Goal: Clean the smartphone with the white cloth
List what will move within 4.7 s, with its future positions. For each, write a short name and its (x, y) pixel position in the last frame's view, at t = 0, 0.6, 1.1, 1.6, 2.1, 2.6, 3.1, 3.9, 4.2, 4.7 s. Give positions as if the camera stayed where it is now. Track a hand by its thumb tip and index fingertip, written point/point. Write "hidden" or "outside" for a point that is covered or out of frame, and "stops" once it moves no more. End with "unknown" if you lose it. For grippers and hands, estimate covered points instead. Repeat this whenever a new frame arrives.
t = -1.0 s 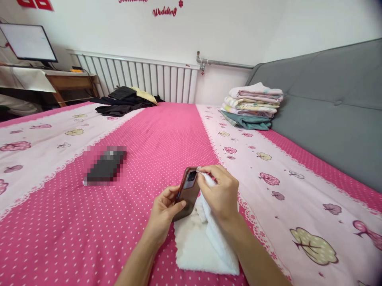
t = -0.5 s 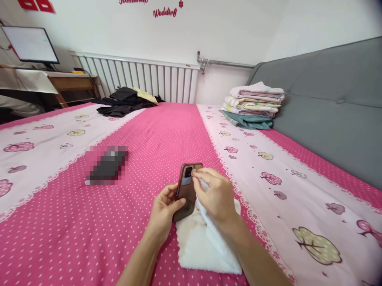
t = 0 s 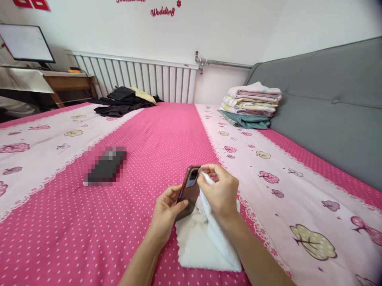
right hand: (204, 175)/(202, 169) (202, 177)/(197, 179) (189, 186)/(183, 188) (200, 178)/(197, 178) (204, 175)/(204, 175) (206, 173)/(206, 174) (200, 179)/(198, 180) (191, 184)/(193, 186) (195, 181)/(198, 183) (205, 172)/(203, 173)

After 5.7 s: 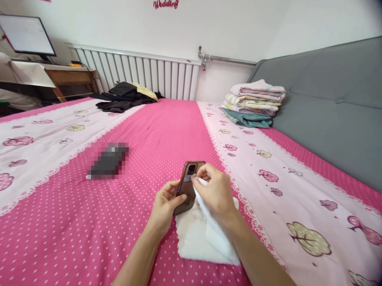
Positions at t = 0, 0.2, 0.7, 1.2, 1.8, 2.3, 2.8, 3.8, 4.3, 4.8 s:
smartphone in brown case: (187, 188) (189, 189) (189, 188) (186, 187) (184, 186) (187, 187) (180, 185) (184, 185) (184, 183) (188, 187)
left hand: (188, 195)/(183, 183) (189, 195)/(184, 183) (188, 195)/(182, 182) (185, 192)/(179, 180) (184, 191)/(177, 179) (186, 195)/(180, 183) (179, 188)/(171, 177) (183, 189)/(178, 178) (183, 188)/(177, 176) (186, 192)/(181, 181)
right hand: (196, 179)/(197, 179) (200, 175)/(198, 176) (213, 166)/(209, 160) (200, 177)/(193, 175) (200, 176)/(192, 177) (208, 165)/(202, 164) (189, 190)/(184, 188) (191, 180)/(187, 180) (188, 196)/(181, 198) (208, 163)/(203, 159)

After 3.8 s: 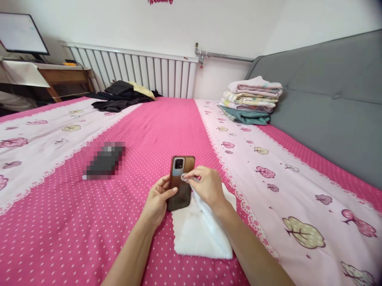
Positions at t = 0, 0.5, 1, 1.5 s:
smartphone in brown case: (180, 184) (180, 182) (184, 185) (187, 188)
left hand: (179, 187)/(174, 176) (179, 187)/(173, 175) (182, 191)/(177, 179) (187, 196)/(183, 184)
right hand: (187, 178)/(183, 178) (185, 194)/(177, 196) (203, 161)/(199, 157) (200, 165)/(191, 160)

